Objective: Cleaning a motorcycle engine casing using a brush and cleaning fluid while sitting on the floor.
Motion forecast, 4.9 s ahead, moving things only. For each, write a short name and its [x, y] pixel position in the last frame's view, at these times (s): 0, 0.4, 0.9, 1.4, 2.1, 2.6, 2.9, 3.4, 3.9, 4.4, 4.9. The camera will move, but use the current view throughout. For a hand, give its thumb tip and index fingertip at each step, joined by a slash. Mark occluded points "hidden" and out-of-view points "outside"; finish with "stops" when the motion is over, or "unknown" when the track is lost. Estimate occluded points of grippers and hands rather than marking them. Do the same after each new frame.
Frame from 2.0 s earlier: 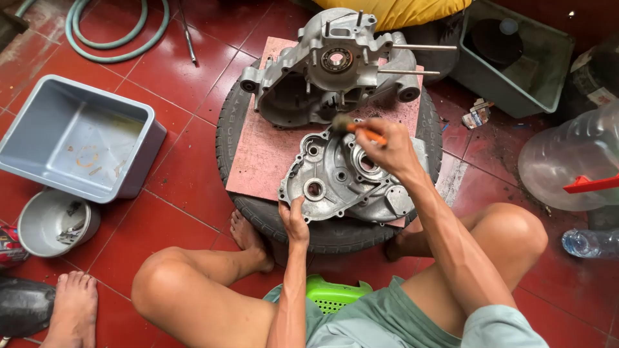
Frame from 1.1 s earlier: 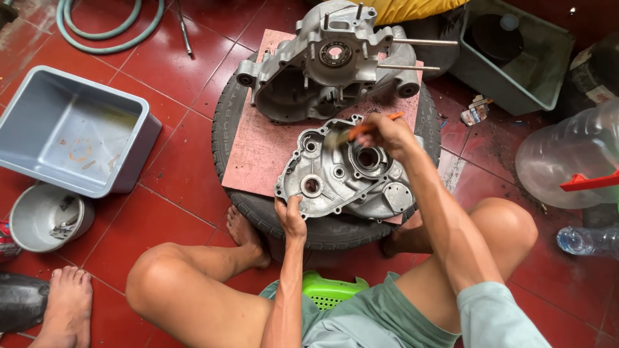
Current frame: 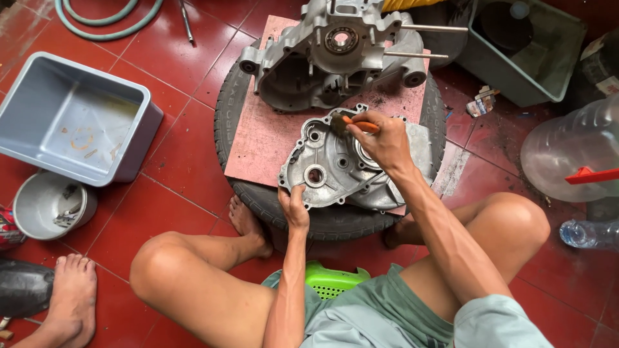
orange-handled paintbrush: [354, 125] [352, 138] [352, 157] [345, 177] [330, 173] [327, 150] [314, 171] [332, 144] [320, 163] [311, 170] [334, 134]
left hand: [306, 189]/[290, 168] [304, 190]/[289, 170] [306, 189]/[290, 167] [302, 185]/[287, 167] [282, 181]/[290, 170] [283, 179]/[291, 166] [277, 184]/[285, 174] [277, 185]/[287, 171] [275, 188]/[285, 175] [280, 183]/[288, 170] [293, 183]/[278, 158]
right hand: [348, 127]/[350, 120] [349, 144]/[349, 146] [345, 147]/[343, 166] [335, 181]/[338, 190] [325, 165]/[323, 178] [326, 144]/[318, 147] [304, 170]/[303, 180] [331, 136]/[324, 144] [306, 162]/[308, 173] [303, 161]/[300, 177] [330, 136]/[325, 129]

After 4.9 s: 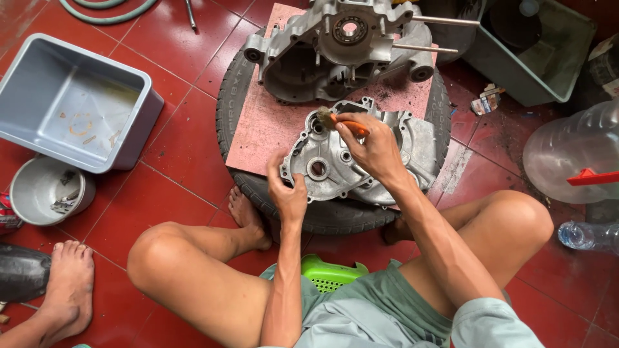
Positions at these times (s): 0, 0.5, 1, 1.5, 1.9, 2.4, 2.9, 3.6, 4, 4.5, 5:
orange-handled paintbrush: [342, 125] [332, 140] [325, 153] [323, 170] [333, 150] [326, 163] [321, 152] [323, 152] [318, 166] [324, 162] [344, 134]
left hand: [297, 174]/[283, 147] [297, 175]/[290, 148] [267, 171]/[288, 147] [278, 166]/[290, 148] stops
right hand: [338, 126]/[333, 119] [329, 142]/[322, 137] [322, 161]/[315, 155] [317, 173]/[317, 178] [327, 151]/[324, 147] [319, 164]/[320, 159] [313, 155]/[311, 150] [317, 156]/[311, 153] [307, 169]/[309, 166] [317, 160]/[319, 157] [343, 122]/[346, 121]

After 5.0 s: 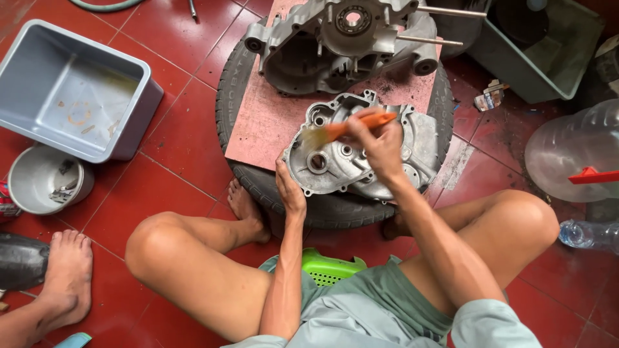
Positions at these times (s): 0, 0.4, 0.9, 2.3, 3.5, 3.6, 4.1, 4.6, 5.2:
orange-handled paintbrush: [347, 129] [357, 117] [339, 127] [345, 134] [326, 139] [342, 127] [327, 151] [326, 156] [343, 152]
left hand: [279, 162]/[291, 146] [280, 160]/[281, 145] [302, 176]/[291, 146] [277, 162]/[289, 144] [267, 166]/[284, 146] [268, 165]/[285, 144] stops
right hand: [347, 117]/[350, 115] [342, 115]/[342, 114] [329, 132]/[334, 140] [345, 123]/[345, 121] [329, 126]/[330, 122] [345, 117]/[347, 116] [320, 149]/[322, 144] [324, 146]/[324, 141] [333, 152]/[337, 149]

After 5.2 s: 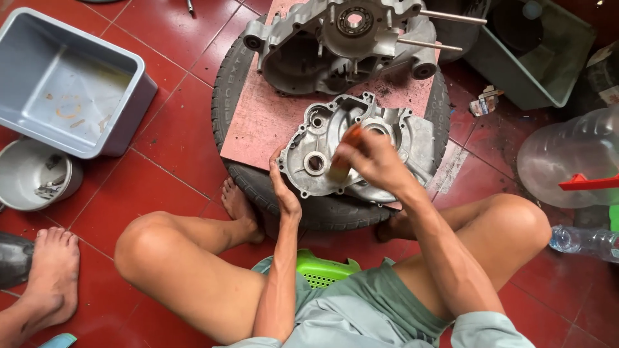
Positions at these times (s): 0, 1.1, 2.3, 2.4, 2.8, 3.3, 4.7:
orange-handled paintbrush: [346, 152] [338, 131] [377, 101] [377, 96] [373, 92] [369, 102] [360, 143]
left hand: [273, 161]/[288, 142] [271, 162]/[288, 141] [304, 171]/[292, 149] stops
right hand: [337, 151]/[340, 149] [341, 119]/[339, 119] [377, 93]/[380, 95] [381, 85]/[382, 86] [370, 85]/[368, 97] [374, 91]/[370, 95] [351, 142]/[352, 149]

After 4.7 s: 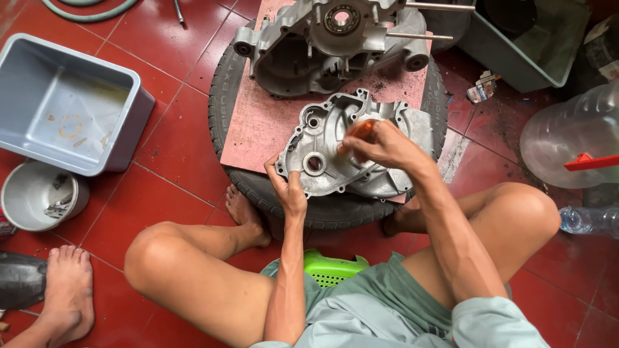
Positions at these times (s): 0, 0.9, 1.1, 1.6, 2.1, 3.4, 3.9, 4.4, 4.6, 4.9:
orange-handled paintbrush: [353, 142] [360, 151] [376, 131] [376, 128] [390, 134] [368, 111] [363, 132] [348, 125] [367, 114] [313, 158]
right hand: [344, 142]/[345, 148] [352, 143]/[360, 163] [363, 115]/[377, 140] [371, 111]/[374, 130] [380, 118]/[388, 138] [362, 100]/[355, 112] [355, 120]/[358, 135] [334, 123]/[338, 129] [363, 102]/[352, 118] [303, 156]/[310, 164]

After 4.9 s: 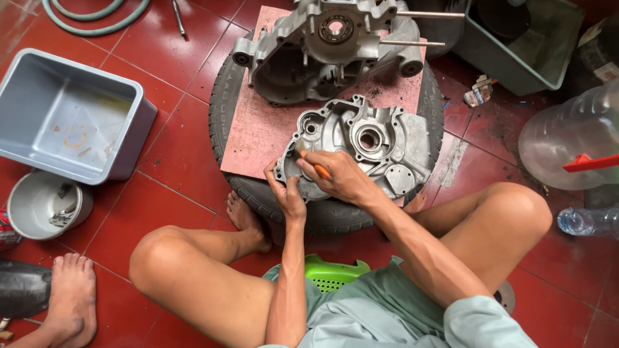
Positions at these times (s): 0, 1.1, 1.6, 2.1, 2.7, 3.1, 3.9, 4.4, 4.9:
orange-handled paintbrush: [311, 162] [337, 123] [314, 168] [336, 154] [318, 174] [327, 160] [338, 146] [311, 170] [343, 130]
left hand: [302, 179]/[285, 160] [294, 179]/[281, 161] [282, 168]/[278, 156] [271, 175]/[275, 155] stops
right hand: [302, 160]/[308, 168] [332, 117]/[327, 119] [301, 158]/[302, 173] [337, 134]/[327, 168] [299, 175]/[312, 191] [311, 150]/[318, 169] [334, 129]/[327, 145] [301, 159]/[303, 178] [344, 116]/[332, 133]

